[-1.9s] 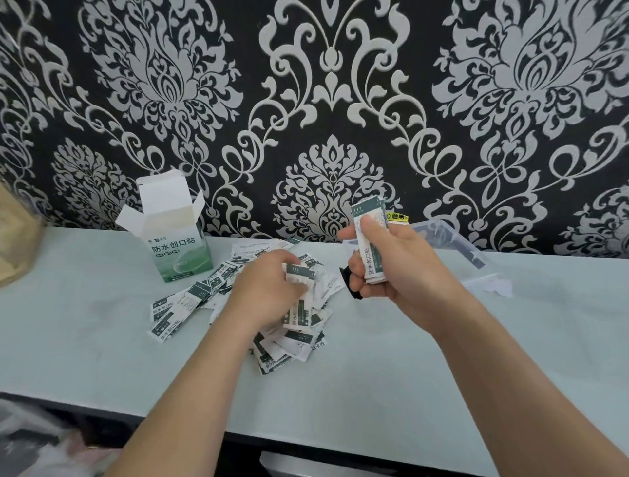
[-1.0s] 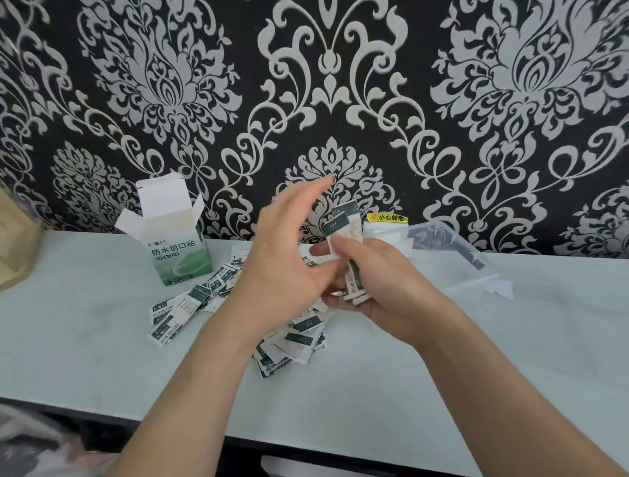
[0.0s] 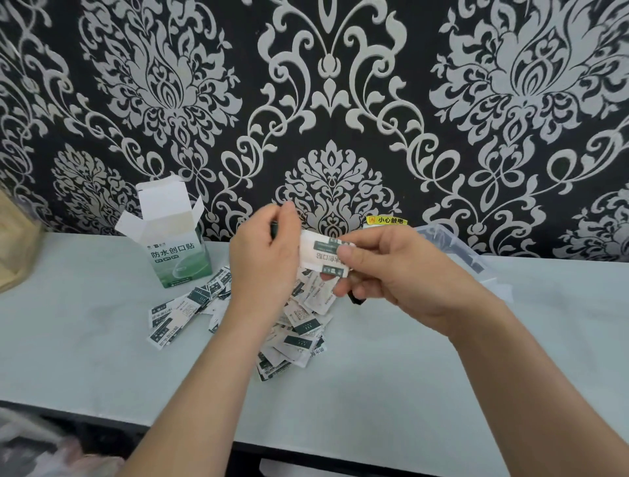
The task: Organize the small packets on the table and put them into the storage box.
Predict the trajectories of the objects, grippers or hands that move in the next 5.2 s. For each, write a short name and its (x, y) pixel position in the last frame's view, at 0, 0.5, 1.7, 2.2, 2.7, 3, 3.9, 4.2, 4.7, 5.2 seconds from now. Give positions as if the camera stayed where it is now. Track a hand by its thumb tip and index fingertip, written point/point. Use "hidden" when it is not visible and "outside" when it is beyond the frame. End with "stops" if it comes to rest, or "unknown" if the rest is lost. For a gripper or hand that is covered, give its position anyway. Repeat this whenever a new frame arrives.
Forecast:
stack of green and white bandage packets: (314, 251) (331, 252) (401, 235) (382, 292) (377, 295) stops
stack of green and white bandage packets: hidden hidden hidden hidden hidden hidden (297, 263) (270, 227) (320, 251) (336, 251)
left hand: (293, 201)/(294, 241) (303, 206)/(321, 212) (405, 276)/(389, 195) (348, 269)/(364, 247) (342, 270)/(361, 242) (318, 305)/(311, 295) (286, 276)/(290, 266) (242, 244)/(253, 229) (288, 258)/(305, 248) (313, 258)/(322, 250)
right hand: (334, 254)/(318, 261) (352, 254)/(342, 244) (385, 237)/(399, 244) (369, 302)/(379, 288) (383, 267)/(369, 271) (356, 239)/(339, 253) (305, 309)/(292, 286) (306, 283)/(288, 264) (314, 257)/(310, 233) (332, 238)/(330, 243)

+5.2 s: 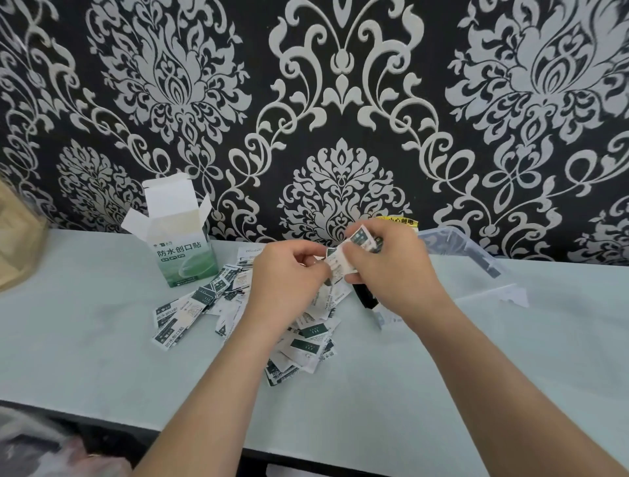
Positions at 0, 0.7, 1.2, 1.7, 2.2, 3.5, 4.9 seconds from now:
stack of green and white bandage packets: (349, 253) (378, 251) (367, 250) (368, 240) (377, 240) (379, 252) (370, 255)
left hand: (325, 259)/(334, 251) (310, 245)/(317, 243) (332, 241)/(328, 240) (329, 252)/(343, 229) (327, 282)/(318, 262) (362, 246)/(379, 228) (373, 202)/(355, 234)
right hand: (345, 239)/(343, 244) (392, 247)/(381, 224) (370, 245)/(354, 238) (375, 241)/(376, 223) (386, 241)/(384, 225) (387, 242)/(363, 234) (366, 232)/(346, 257)

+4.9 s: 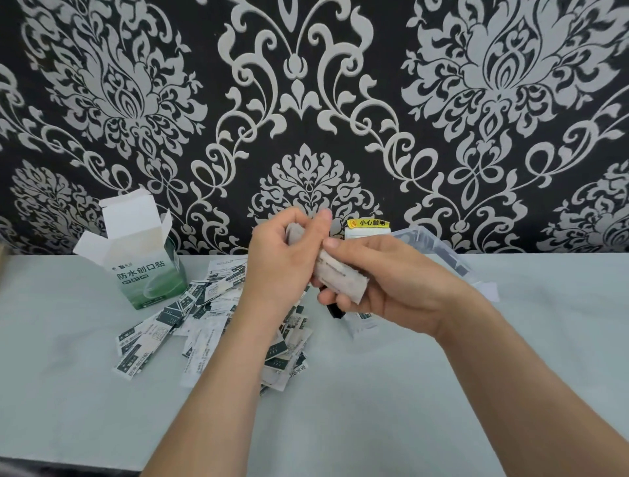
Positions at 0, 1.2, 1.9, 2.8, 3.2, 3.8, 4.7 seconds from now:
stack of green and white bandage packets: (329, 266) (363, 247) (344, 225) (378, 267) (366, 298) (361, 302) hidden
left hand: (329, 210)/(314, 245) (382, 267)/(373, 208) (328, 209)/(334, 223) (373, 253)/(374, 241) (341, 261)/(341, 251) (330, 265)/(330, 251) (234, 350)/(223, 301)
right hand: (320, 243)/(305, 269) (373, 243)/(379, 249) (385, 227)/(365, 229) (364, 275)/(384, 275) (356, 296)/(368, 286) (355, 292)/(356, 276) (244, 331)/(244, 297)

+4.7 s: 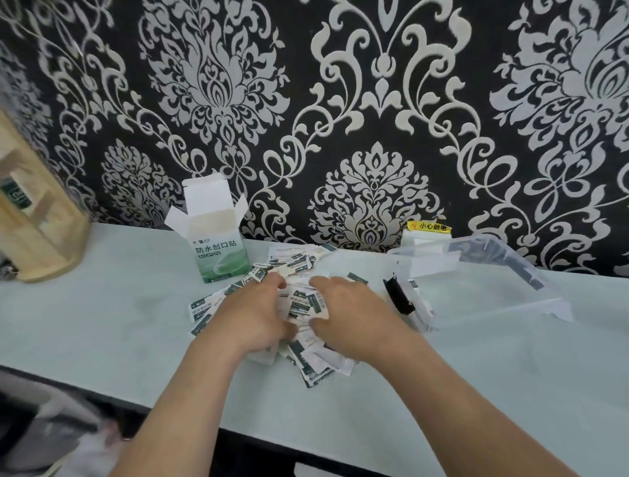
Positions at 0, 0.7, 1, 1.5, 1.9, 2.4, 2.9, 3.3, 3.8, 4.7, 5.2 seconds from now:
stack of green and white bandage packets: (303, 300) (303, 298) (316, 306) (309, 289) (322, 281) (326, 269) (317, 260) (344, 266) (392, 249) (447, 274) (431, 298)
left hand: (297, 331)/(287, 285) (292, 309)/(302, 278) (317, 316)/(317, 295) (286, 273)/(302, 270) (300, 264)/(320, 239) (308, 244)/(329, 240) (305, 236)/(317, 252) (346, 209)/(349, 213) (424, 285)/(414, 217) (409, 253)/(447, 241) (407, 260)/(422, 247)
right hand: (309, 315)/(309, 283) (329, 292)/(323, 301) (344, 301)/(328, 291) (319, 260)/(321, 292) (316, 261)/(291, 281) (319, 292)/(306, 293) (323, 265)/(330, 267) (331, 268)/(341, 272) (386, 247)/(378, 256) (446, 270)/(434, 249) (451, 296)/(448, 286)

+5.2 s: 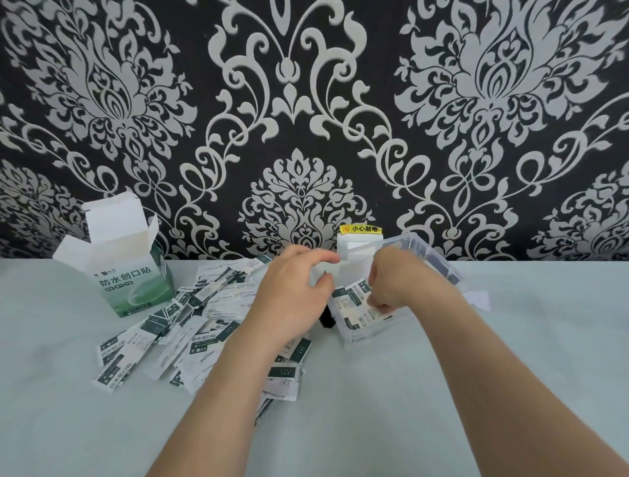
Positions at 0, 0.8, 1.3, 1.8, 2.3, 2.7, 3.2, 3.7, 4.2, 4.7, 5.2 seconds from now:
stack of green and white bandage packets: (360, 304) (344, 321) stops
stack of green and white bandage packets: hidden hidden (232, 271) (234, 283) (232, 275) (224, 240) (254, 266) (248, 292) (245, 287) (266, 270) (260, 268)
left hand: (330, 270)/(344, 254) (223, 242)/(253, 239) (222, 264)/(234, 265) (216, 282)/(234, 273) (220, 275)/(221, 271) (221, 249)/(225, 227) (229, 262)/(230, 246) (214, 280)/(238, 281) (222, 267)/(224, 242) (239, 273)/(243, 268) (246, 264)/(227, 234)
right hand: (381, 298)/(377, 289) (271, 213)/(270, 226) (244, 261)/(245, 253) (249, 277)/(242, 271) (271, 283)/(253, 263) (225, 250)/(219, 250) (251, 272)/(239, 261) (236, 290)/(213, 286) (234, 283)/(220, 275) (257, 271)/(247, 262) (253, 265)/(243, 253)

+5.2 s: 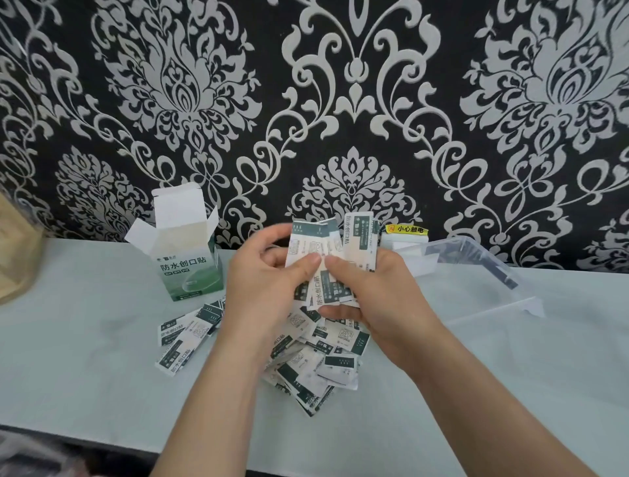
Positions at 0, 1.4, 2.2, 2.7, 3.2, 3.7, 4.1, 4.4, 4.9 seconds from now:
stack of green and white bandage packets: (332, 260) (344, 259) (385, 254) (398, 242) (393, 269) (427, 246) (435, 251) (448, 246) (412, 302)
left hand: (319, 255)/(302, 225) (330, 240)/(345, 224) (420, 297)/(399, 219) (396, 202)/(396, 208) (388, 225)/(377, 258) (471, 297)/(425, 184) (459, 292)/(466, 221) (442, 254)/(440, 203) (407, 265)/(397, 293)
right hand: (326, 256)/(317, 244) (346, 246)/(324, 262) (384, 274)/(357, 263) (402, 252)/(377, 230) (395, 268)/(386, 278) (427, 246)/(419, 253) (428, 249)/(407, 265) (436, 252)/(454, 254) (415, 303)/(429, 289)

